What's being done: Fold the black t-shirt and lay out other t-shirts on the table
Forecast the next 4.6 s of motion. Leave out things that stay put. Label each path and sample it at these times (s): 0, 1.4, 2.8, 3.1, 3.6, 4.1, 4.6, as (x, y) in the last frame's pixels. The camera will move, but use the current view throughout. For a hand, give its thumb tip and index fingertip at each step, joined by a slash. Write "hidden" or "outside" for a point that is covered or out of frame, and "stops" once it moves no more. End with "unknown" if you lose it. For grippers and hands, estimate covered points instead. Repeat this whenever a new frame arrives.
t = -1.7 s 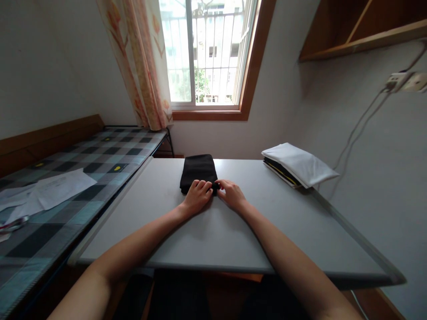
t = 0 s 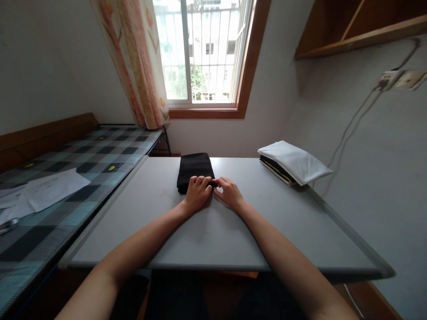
left hand: (211, 187)/(210, 188) (189, 189)/(190, 191) (184, 191)/(187, 187) (183, 192)/(186, 188) (191, 189)/(195, 185) (185, 185)/(191, 176) (186, 185)/(192, 176)
right hand: (215, 188)/(212, 185) (211, 186)/(208, 187) (211, 188)/(209, 186) (210, 190)/(209, 184) (226, 179)/(224, 177) (199, 199)/(192, 188) (196, 199)/(195, 191)

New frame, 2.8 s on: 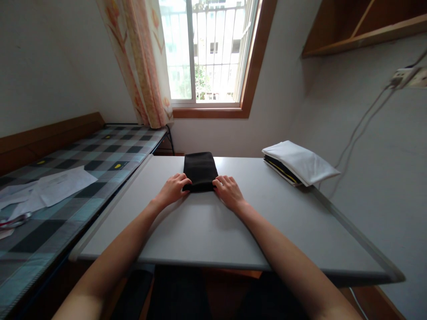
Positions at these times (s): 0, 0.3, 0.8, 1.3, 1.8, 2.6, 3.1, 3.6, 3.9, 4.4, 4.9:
black t-shirt: (201, 171) (201, 170) (203, 171) (205, 170) (205, 170) (225, 174) (225, 174) (222, 175) (222, 177) (222, 177) (215, 175)
left hand: (188, 190)/(191, 185) (187, 190)/(191, 186) (196, 188)/(199, 183) (189, 183)/(195, 175) (191, 184)/(197, 175) (182, 178)/(186, 173) (191, 181)/(194, 167) (206, 189)/(205, 179) (209, 195)/(209, 186) (208, 195)/(207, 191) (193, 177)/(193, 172)
right hand: (215, 187)/(213, 185) (214, 189)/(213, 183) (230, 178)/(228, 176) (203, 198)/(197, 187) (200, 197)/(199, 190) (255, 172)/(256, 171) (234, 174)/(241, 170) (236, 173)/(238, 167) (234, 174)/(236, 171) (235, 176)/(235, 172) (232, 173)/(229, 171)

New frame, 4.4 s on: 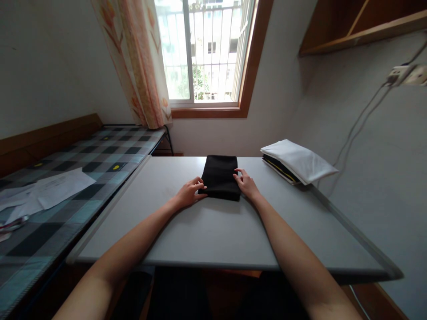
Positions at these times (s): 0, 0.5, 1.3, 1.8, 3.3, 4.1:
black t-shirt: (220, 177) (214, 175) (210, 179) stops
left hand: (207, 195)/(206, 191) (191, 177)/(191, 173) (194, 189)/(196, 185) (204, 174)/(203, 166) (210, 183)/(208, 169) (201, 180)/(197, 170)
right hand: (234, 175)/(234, 172) (231, 172)/(227, 170) (229, 172)/(232, 182) (203, 169)/(206, 165) (217, 173)/(215, 167) (222, 176)/(224, 169)

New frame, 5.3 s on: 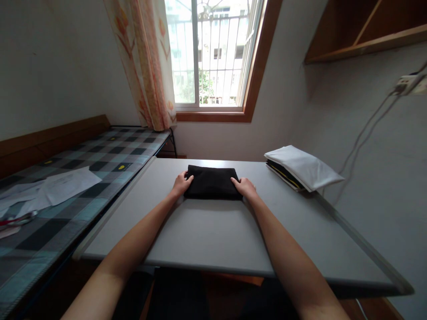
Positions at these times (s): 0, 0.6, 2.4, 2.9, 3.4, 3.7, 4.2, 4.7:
black t-shirt: (212, 182) (218, 182) (306, 159) (305, 159) (304, 159) (303, 158) (310, 159) (307, 161)
left hand: (193, 176)/(191, 171) (196, 181)/(191, 168) (198, 182)/(198, 180) (198, 182)/(198, 180) (199, 181)/(198, 180) (199, 181)/(198, 180) (198, 178)/(198, 178) (201, 187)/(201, 183)
right hand: (232, 178)/(236, 185) (237, 175)/(239, 179) (320, 164)/(328, 162) unknown

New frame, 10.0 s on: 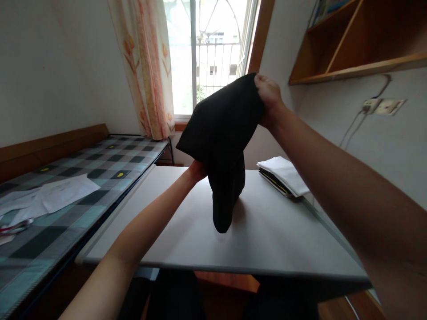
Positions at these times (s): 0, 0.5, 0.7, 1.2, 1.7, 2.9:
black t-shirt: (224, 140) (222, 147) (194, 160) (203, 175) (213, 165) (201, 169)
left hand: (211, 145)/(218, 147) (205, 123)/(202, 120) (201, 116)/(208, 116) (194, 116)/(199, 117) (171, 136)/(173, 134) (176, 141)/(181, 139)

